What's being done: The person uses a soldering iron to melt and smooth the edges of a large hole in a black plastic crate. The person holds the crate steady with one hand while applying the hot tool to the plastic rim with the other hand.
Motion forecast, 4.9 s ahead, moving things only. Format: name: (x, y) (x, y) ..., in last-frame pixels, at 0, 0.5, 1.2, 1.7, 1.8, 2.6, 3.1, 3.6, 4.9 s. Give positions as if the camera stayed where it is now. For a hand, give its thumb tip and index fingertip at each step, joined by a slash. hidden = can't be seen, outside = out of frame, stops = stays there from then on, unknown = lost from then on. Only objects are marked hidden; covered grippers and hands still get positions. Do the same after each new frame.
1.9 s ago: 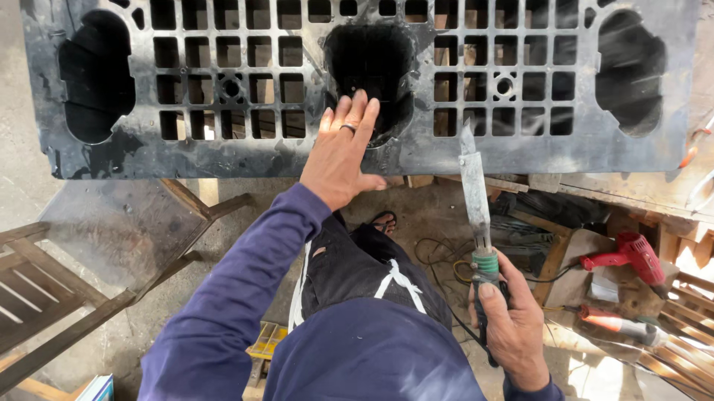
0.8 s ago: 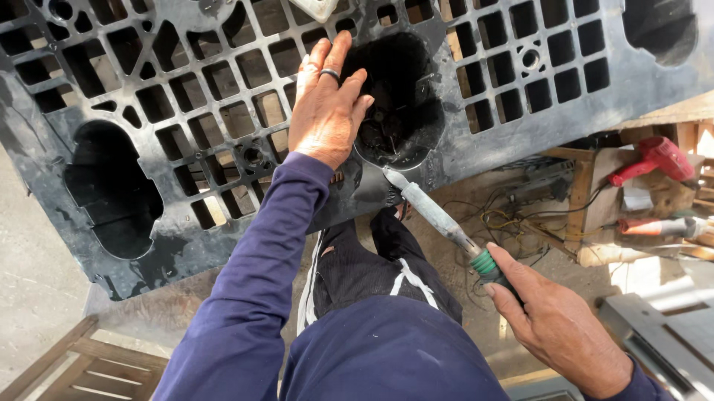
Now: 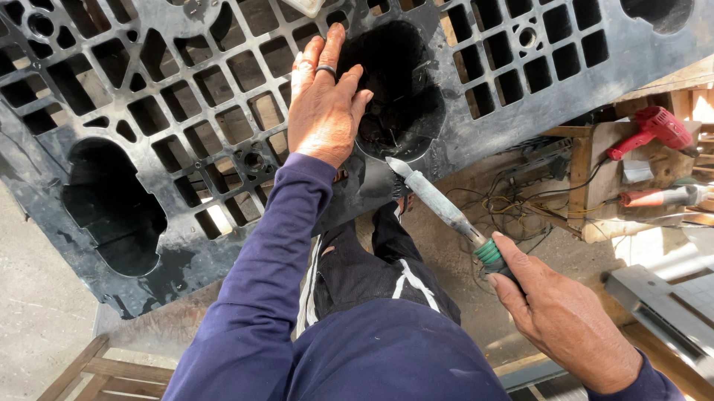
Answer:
green-handled soldering iron: (467, 231) (468, 240) (469, 229) (471, 244) (472, 244) (471, 232) (475, 245) (475, 239) (469, 239)
right hand: (491, 280)/(499, 227) (498, 294)/(502, 240) (494, 278)/(499, 225) (502, 295)/(506, 244) (503, 294)/(507, 243) (501, 283)/(502, 226) (504, 297)/(509, 244) (502, 290)/(507, 235) (497, 288)/(500, 238)

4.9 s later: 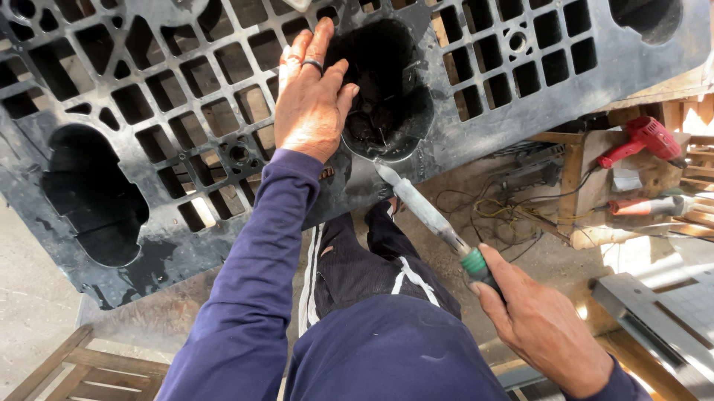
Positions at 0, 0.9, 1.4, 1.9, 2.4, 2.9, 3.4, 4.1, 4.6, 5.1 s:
green-handled soldering iron: (453, 238) (488, 224) (501, 231) (493, 226) (491, 228) (495, 219) (525, 200) (529, 211) (466, 252) (447, 262)
left hand: (352, 87)/(344, 63) (390, 158)/(367, 115) (422, 235)/(384, 170) (420, 213)/(396, 169) (410, 211)/(376, 140) (411, 212)/(383, 140) (460, 194)/(416, 124) (417, 244)/(415, 226) (379, 181)/(362, 129) (373, 202)/(366, 131)
right hand: (478, 288)/(483, 239) (503, 272)/(507, 238) (513, 281)/(521, 244) (518, 273)/(525, 231) (518, 275)/(522, 222) (523, 264)/(526, 215) (544, 249)/(543, 216) (547, 263)/(547, 227) (486, 301)/(493, 262) (464, 316)/(475, 270)

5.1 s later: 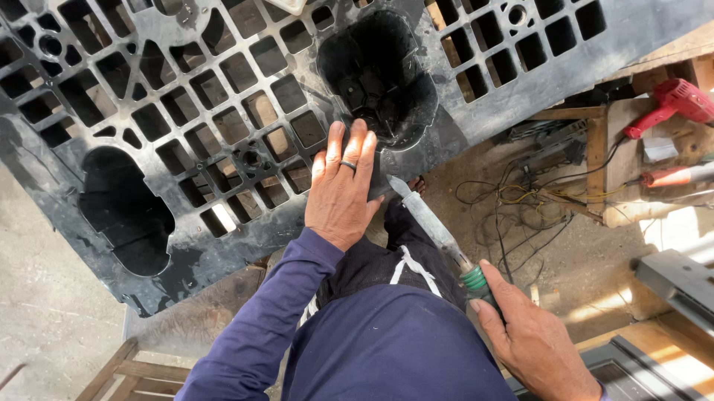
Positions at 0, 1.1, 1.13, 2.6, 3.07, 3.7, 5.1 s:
green-handled soldering iron: (457, 256) (463, 245) (462, 241) (461, 234) (455, 241) (460, 231) (443, 266)
left hand: (381, 202)/(367, 134) (381, 200)/(355, 129) (381, 200)/(355, 129) (378, 201)/(357, 129) (380, 201)/(354, 129) (377, 200)/(355, 130) (367, 203)/(360, 132)
right hand: (477, 308)/(486, 263) (480, 290)/(490, 241) (482, 290)/(490, 241) (482, 284)/(492, 233) (478, 286)/(485, 236) (484, 283)/(490, 236) (457, 316)/(471, 274)

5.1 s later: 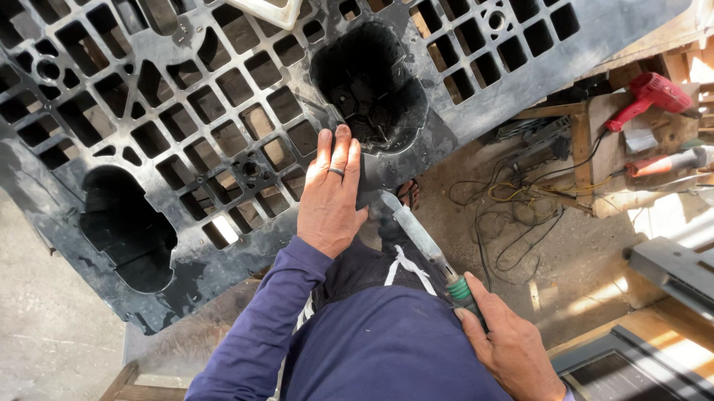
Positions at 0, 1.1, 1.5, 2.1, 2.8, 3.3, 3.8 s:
green-handled soldering iron: (443, 266) (447, 252) (448, 252) (457, 238) (457, 227) (465, 232) (479, 216)
left hand: (364, 209)/(354, 140) (365, 211)/(353, 140) (365, 210)/(353, 141) (366, 210)/(353, 141) (367, 212)/(354, 142) (369, 213)/(354, 140) (375, 207)/(343, 157)
right hand: (459, 315)/(470, 273) (462, 301)/(475, 256) (466, 301)/(475, 258) (478, 289)/(485, 242) (482, 276)/(486, 231) (488, 274)/(488, 227) (521, 255)/(510, 209)

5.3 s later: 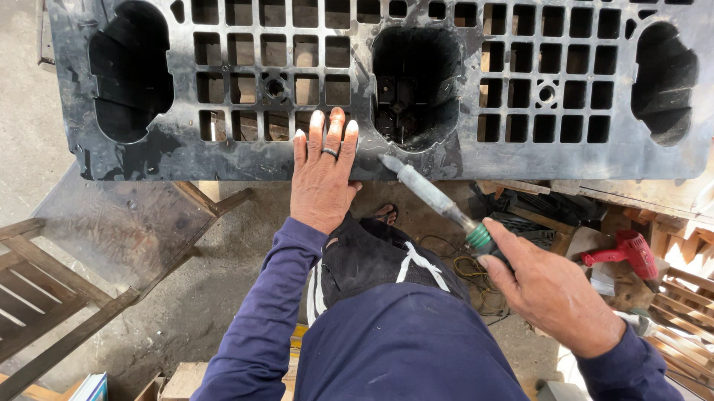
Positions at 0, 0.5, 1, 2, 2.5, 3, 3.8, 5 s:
green-handled soldering iron: (460, 218) (481, 208) (487, 224) (484, 261) (460, 264) (457, 266) (516, 201) (475, 203)
left hand: (358, 186)/(353, 123) (393, 219)/(372, 149) (399, 204)/(376, 140) (424, 80)/(413, 35) (402, 71)/(411, 52) (396, 72)/(402, 53) (375, 72)/(357, 39) (363, 70)/(344, 46)
right hand: (485, 263)/(489, 216) (500, 253)/(503, 217) (493, 272)/(498, 239) (489, 310)/(503, 274) (467, 318)/(485, 279) (452, 319)/(472, 292) (572, 245)/(555, 206) (537, 205)/(513, 214)

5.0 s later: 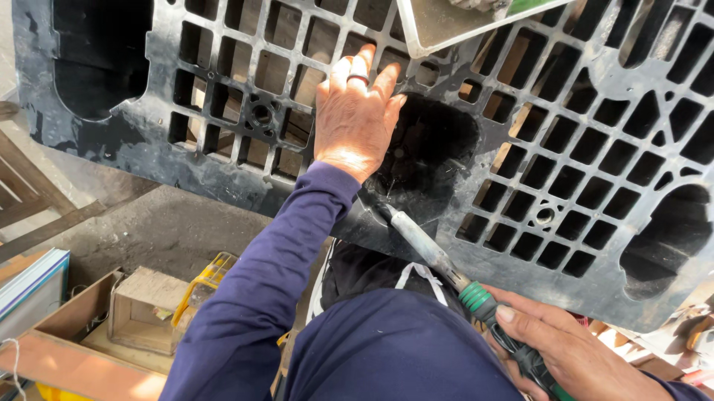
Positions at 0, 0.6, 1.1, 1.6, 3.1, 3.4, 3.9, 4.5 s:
right hand: (504, 311)/(481, 297) (499, 304)/(470, 289) (498, 310)/(479, 299) (496, 313)/(468, 295) (490, 310)/(460, 295) (491, 305)/(462, 295) (489, 306)/(464, 291) (484, 313)/(457, 291)

